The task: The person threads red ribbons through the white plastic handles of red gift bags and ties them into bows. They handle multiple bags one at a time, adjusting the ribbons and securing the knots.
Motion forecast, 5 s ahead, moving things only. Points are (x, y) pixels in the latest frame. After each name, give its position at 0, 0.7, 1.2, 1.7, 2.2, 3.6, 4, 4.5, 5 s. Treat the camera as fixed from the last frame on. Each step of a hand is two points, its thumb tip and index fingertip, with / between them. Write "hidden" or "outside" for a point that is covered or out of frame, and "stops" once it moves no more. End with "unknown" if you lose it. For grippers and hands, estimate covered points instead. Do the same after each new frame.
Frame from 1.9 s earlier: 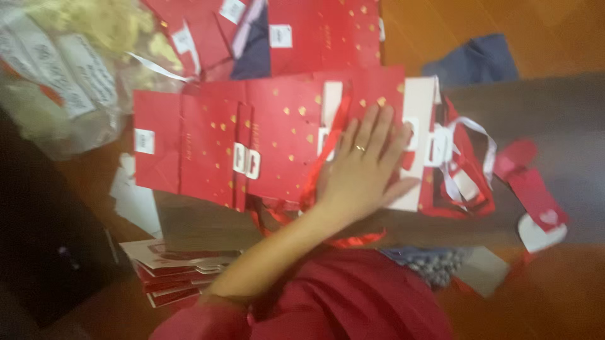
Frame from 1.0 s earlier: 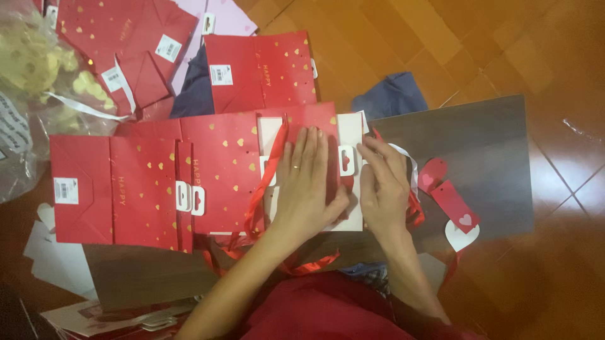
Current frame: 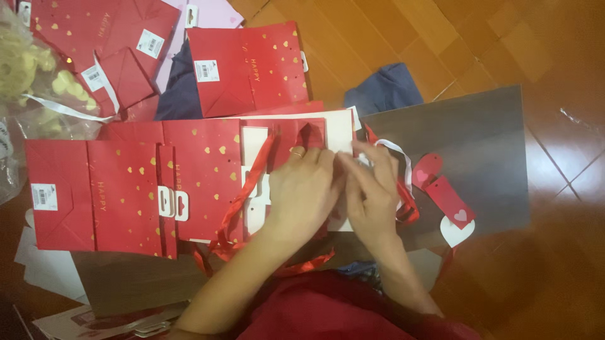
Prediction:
cream gift bag with pink hearts: (338, 170) (338, 170) (338, 170) (326, 178) (317, 173) (315, 171) (321, 173) (325, 170) (323, 162)
red satin ribbon: (310, 137) (309, 155) (319, 174) (320, 187) (309, 186) (308, 179) (312, 186) (318, 185) (312, 172)
left hand: (339, 173)/(326, 167) (339, 173)/(331, 172) (293, 138)/(298, 145) (321, 163)/(319, 157) (304, 155)/(301, 153) (313, 165)/(307, 144) (313, 163)/(309, 147) (308, 157)/(303, 156) (314, 177)/(320, 165)
right hand: (351, 173)/(344, 152) (336, 190)/(340, 154) (346, 193)/(364, 146) (359, 159)/(358, 134) (322, 158)/(321, 140) (326, 165)/(330, 153) (327, 164)/(331, 145) (328, 166)/(331, 148) (340, 193)/(331, 168)

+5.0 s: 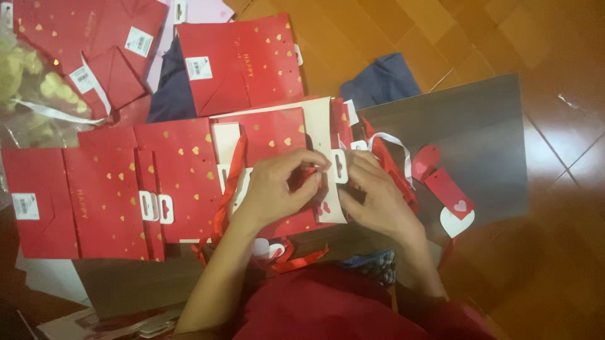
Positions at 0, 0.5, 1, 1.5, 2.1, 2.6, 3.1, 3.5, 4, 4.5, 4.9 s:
red gift bag with gold hearts: (279, 172) (279, 172) (279, 172) (279, 172) (279, 172) (279, 172) (279, 172) (276, 173) (245, 184) stops
cream gift bag with pink hearts: (324, 162) (328, 161) (328, 159) (327, 161) (328, 161) (326, 161) (329, 161) (309, 166) (285, 180) stops
red satin ribbon: (312, 173) (314, 182) (307, 180) (305, 185) (306, 188) (304, 193) (291, 189) (266, 196) (230, 206) stops
left hand: (315, 178)/(320, 165) (327, 188)/(322, 180) (303, 179)/(307, 175) (327, 189)/(323, 177) (323, 189)/(322, 181) (313, 193)/(307, 187) (293, 196)/(288, 190) (291, 212)/(299, 175) (324, 164)/(332, 153) (346, 161)/(334, 148) (335, 173)/(328, 169)
right hand: (341, 192)/(331, 168) (340, 187)/(333, 165) (340, 190)/(330, 170) (340, 191)/(342, 177) (342, 192)/(346, 182) (344, 189)/(344, 188) (346, 186)/(341, 169) (319, 216)/(324, 196) (309, 211)/(307, 202) (354, 166)/(356, 143) (350, 171)/(351, 144)

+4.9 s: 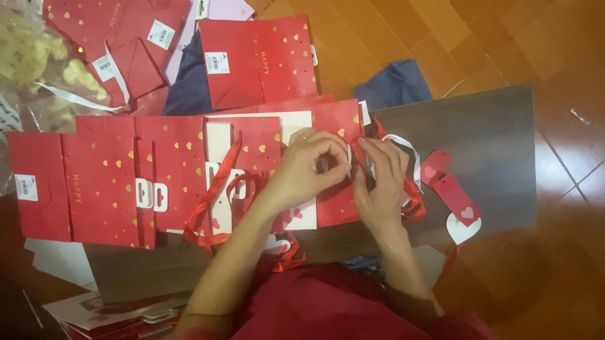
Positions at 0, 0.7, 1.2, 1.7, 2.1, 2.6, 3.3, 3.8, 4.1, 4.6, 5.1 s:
white ribbon: (349, 156) (328, 173) (323, 179) (318, 180) (316, 179) (316, 182) (315, 183) (341, 190) (339, 190) (334, 189) (296, 154)
left hand: (345, 170)/(338, 166) (346, 167)/(329, 134) (338, 155)/(331, 155) (327, 154)/(318, 155) (335, 157)/(330, 150) (333, 161)/(325, 160) (325, 157)/(316, 160) (345, 209)/(337, 182) (338, 194)/(332, 183) (329, 187)/(319, 181) (309, 165)/(299, 164)
right hand: (359, 169)/(362, 142) (356, 171)/(360, 146) (361, 153)/(360, 135) (343, 153)/(344, 142) (344, 151)/(344, 142) (355, 150)/(357, 142) (354, 149)/(356, 142) (367, 183)/(362, 169) (358, 198)/(354, 184) (350, 194)/(354, 187) (355, 194)/(352, 181)

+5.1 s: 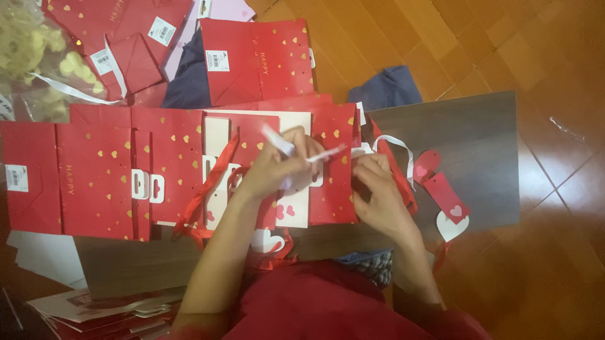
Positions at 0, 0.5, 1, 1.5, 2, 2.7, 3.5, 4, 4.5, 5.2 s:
red gift bag with gold hearts: (251, 165) (251, 165) (251, 165) (245, 176) (239, 179) (233, 178) (239, 179) stops
cream gift bag with pink hearts: (294, 172) (294, 172) (294, 172) (273, 176) (266, 180) (260, 182) (265, 169) stops
red gift bag with gold hearts: (334, 164) (332, 167) (334, 164) (304, 169) (290, 177) (275, 172) (274, 148) stops
white ribbon: (298, 151) (306, 187) (302, 238) stops
red satin ribbon: hidden hidden hidden hidden (351, 165) (351, 165) (346, 159) (326, 178) (340, 182) (334, 168)
left hand: (309, 163)/(299, 162) (338, 206)/(333, 204) (316, 167)/(315, 149) (266, 135)/(248, 110) (269, 129)/(259, 116) (275, 131)/(266, 119) (347, 166)/(340, 158) (304, 175)/(304, 183) (347, 196)/(344, 174) (331, 161)/(331, 165)
right hand: (352, 193)/(350, 179) (358, 175)/(353, 164) (359, 175)/(364, 149) (328, 180)/(336, 147) (299, 192)/(303, 155) (286, 207)/(282, 175) (347, 172)/(351, 143) (342, 186)/(338, 146) (346, 185)/(361, 134) (348, 187)/(351, 165)

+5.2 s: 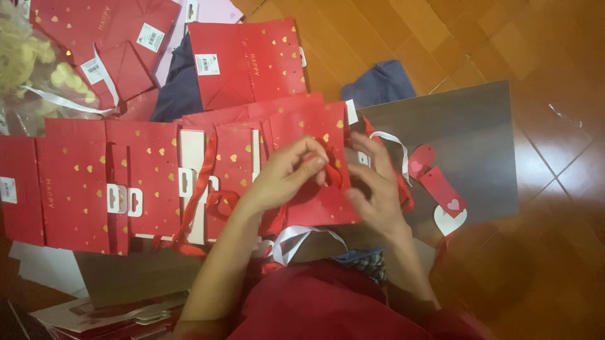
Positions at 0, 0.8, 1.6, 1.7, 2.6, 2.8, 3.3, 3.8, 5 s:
red satin ribbon: (326, 168) (316, 161) (316, 160) (315, 161) (302, 151) (316, 153) (314, 152) (315, 152) (335, 216)
left hand: (322, 161)/(324, 165) (323, 165)/(326, 167) (324, 164)/(325, 168) (324, 165)/(325, 168) (319, 150)/(312, 120) (329, 154)/(328, 140) (324, 151)/(322, 149) (326, 154)/(322, 143) (351, 313)/(361, 273)
right hand: (341, 187)/(343, 164) (346, 191)/(342, 183) (345, 189)/(342, 181) (345, 190)/(342, 182) (358, 162)/(351, 152) (350, 158)/(346, 147) (342, 156)/(339, 147) (341, 153)/(341, 144) (355, 145)/(345, 146)

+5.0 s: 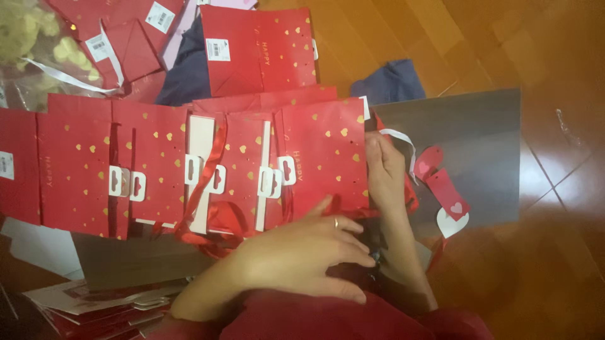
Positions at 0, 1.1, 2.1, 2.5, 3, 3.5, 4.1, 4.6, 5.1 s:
red gift bag with gold hearts: (155, 163) (155, 163) (155, 163) (155, 163) (124, 188) (115, 166) (91, 178) (104, 180) (104, 180)
cream gift bag: (199, 172) (199, 172) (199, 172) (197, 174) (193, 177) (197, 181) (185, 177) (182, 171) (182, 171)
red gift bag with gold hearts: (240, 174) (237, 180) (246, 192) (248, 191) (242, 179) (246, 176) hidden hidden hidden
cream gift bag with pink hearts: (264, 176) (260, 192) (272, 198) (278, 189) (275, 176) (268, 181) hidden hidden hidden
red gift bag with gold hearts: (276, 165) (280, 173) (295, 184) (300, 175) (300, 159) (304, 167) hidden hidden hidden
red satin ribbon: (345, 210) (302, 220) stops
left hand: (361, 306)/(372, 267) (263, 119)/(264, 113) (277, 110)/(270, 126) (222, 102)/(217, 100) (144, 116)/(144, 122) (173, 119)/(165, 122) (161, 84)/(152, 101) (299, 121)/(292, 116) (322, 135)/(317, 127)
right hand: (370, 140)/(358, 141) (373, 147)/(369, 138) (328, 166)/(328, 152) (275, 183)/(284, 157) (275, 172)/(298, 142) (271, 171)/(281, 145) (223, 180)/(226, 160) (345, 128)/(337, 115) (323, 144)/(322, 112)

